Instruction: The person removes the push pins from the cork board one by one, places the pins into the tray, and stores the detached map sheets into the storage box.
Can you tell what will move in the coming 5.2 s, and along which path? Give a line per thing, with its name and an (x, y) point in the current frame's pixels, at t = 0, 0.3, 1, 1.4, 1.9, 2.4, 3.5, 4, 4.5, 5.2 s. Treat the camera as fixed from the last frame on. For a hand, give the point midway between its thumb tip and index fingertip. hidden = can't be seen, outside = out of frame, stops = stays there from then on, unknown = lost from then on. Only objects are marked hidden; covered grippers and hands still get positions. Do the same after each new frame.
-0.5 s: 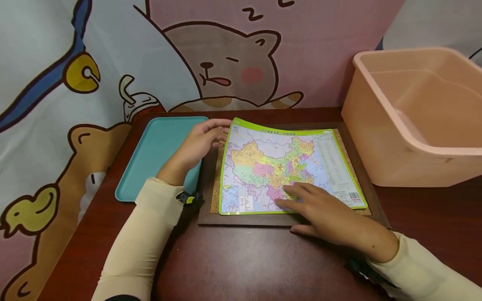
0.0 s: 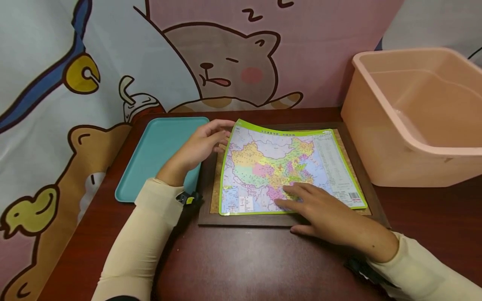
left hand: (237, 128) (238, 129) (241, 135) (242, 136) (241, 136) (240, 135) (239, 132) stops

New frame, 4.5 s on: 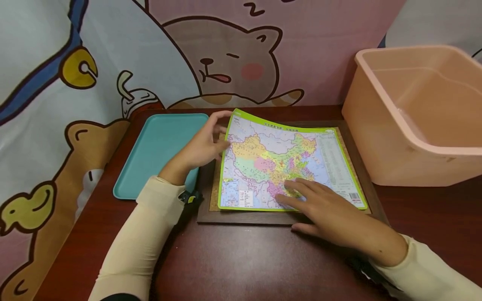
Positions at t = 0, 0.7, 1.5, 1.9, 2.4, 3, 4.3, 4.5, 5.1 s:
green-bordered map sheet of China: (285, 166) (285, 165) (285, 165) (285, 165) (286, 165) (287, 165) (287, 158) (286, 158) (288, 153)
left hand: (237, 128) (237, 128) (237, 128) (237, 127) (239, 130) (240, 130) (236, 122) (235, 121) (231, 116)
right hand: (289, 213) (297, 206) (367, 180) (421, 166) (439, 155) (434, 155) (432, 156) (432, 159) (433, 161)

